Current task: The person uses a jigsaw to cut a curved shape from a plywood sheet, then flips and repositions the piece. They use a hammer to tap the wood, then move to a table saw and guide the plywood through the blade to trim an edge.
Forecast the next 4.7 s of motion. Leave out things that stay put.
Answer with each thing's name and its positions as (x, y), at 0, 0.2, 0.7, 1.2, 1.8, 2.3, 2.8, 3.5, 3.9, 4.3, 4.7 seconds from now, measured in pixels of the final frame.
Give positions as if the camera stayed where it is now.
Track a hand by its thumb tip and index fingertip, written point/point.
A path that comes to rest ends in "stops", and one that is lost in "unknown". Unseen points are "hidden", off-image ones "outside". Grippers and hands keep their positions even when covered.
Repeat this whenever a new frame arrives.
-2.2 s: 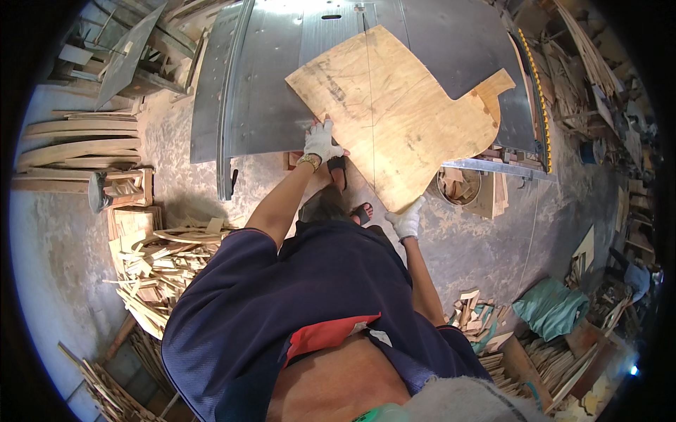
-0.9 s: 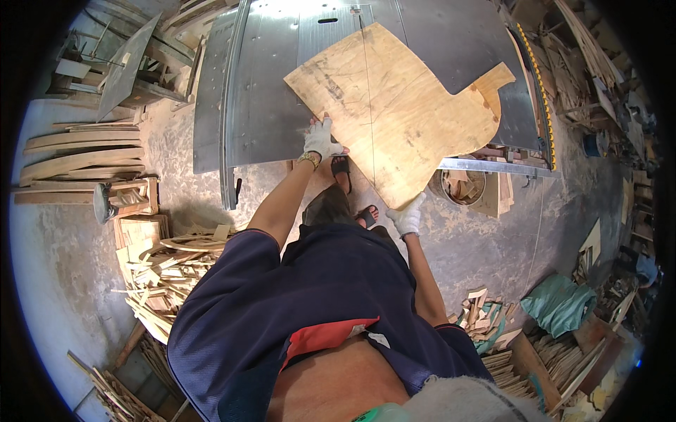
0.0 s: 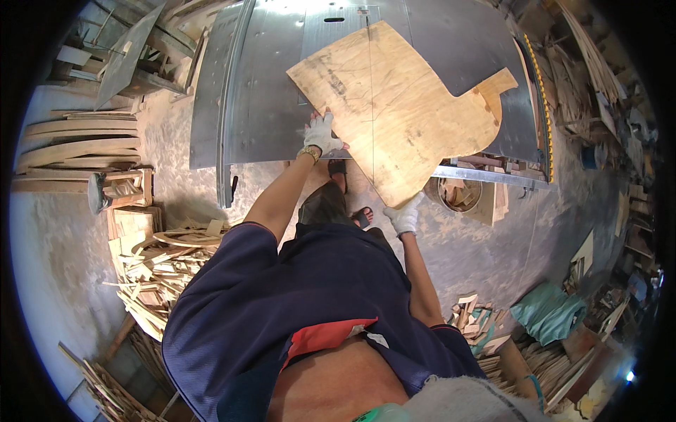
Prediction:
curved plywood sheet: (401, 110) (401, 107) (400, 103) (401, 98) (400, 94) (400, 90) (399, 84) (399, 76) (398, 71) (398, 67) (398, 64)
left hand: (346, 148)/(326, 108) (347, 146)/(327, 106) (349, 142)/(328, 103) (348, 138)/(327, 99) (347, 132)/(327, 93) (348, 126)/(328, 88) (348, 122)/(328, 84) (348, 114)/(328, 77) (348, 110)/(327, 73) (348, 105)/(328, 69) unknown
right hand: (383, 209)/(423, 193) (386, 206)/(426, 190) (387, 203)/(426, 185) (384, 198)/(424, 182) (384, 192)/(426, 174) (384, 186)/(426, 168) (384, 180)/(426, 164) (385, 171)/(426, 155) (384, 167)/(426, 151) (385, 162)/(427, 145) (384, 158)/(426, 142)

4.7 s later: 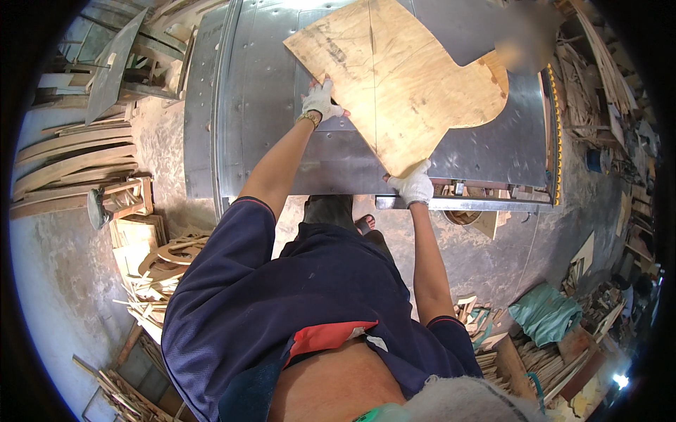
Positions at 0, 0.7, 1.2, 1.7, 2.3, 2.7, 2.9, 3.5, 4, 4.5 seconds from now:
curved plywood sheet: (404, 76) (403, 68) (402, 62) (401, 56) (400, 47) (400, 41) (400, 41) (400, 36) (400, 32) (400, 29)
right hand: (387, 180)/(431, 162) (388, 169)/(431, 152) (388, 162)/(431, 145) (388, 154)/(433, 136) (390, 144)/(433, 127) (392, 135)/(437, 116) (393, 139)/(427, 112) (395, 131)/(417, 105) (394, 123)/(416, 99) (393, 117)/(416, 92)

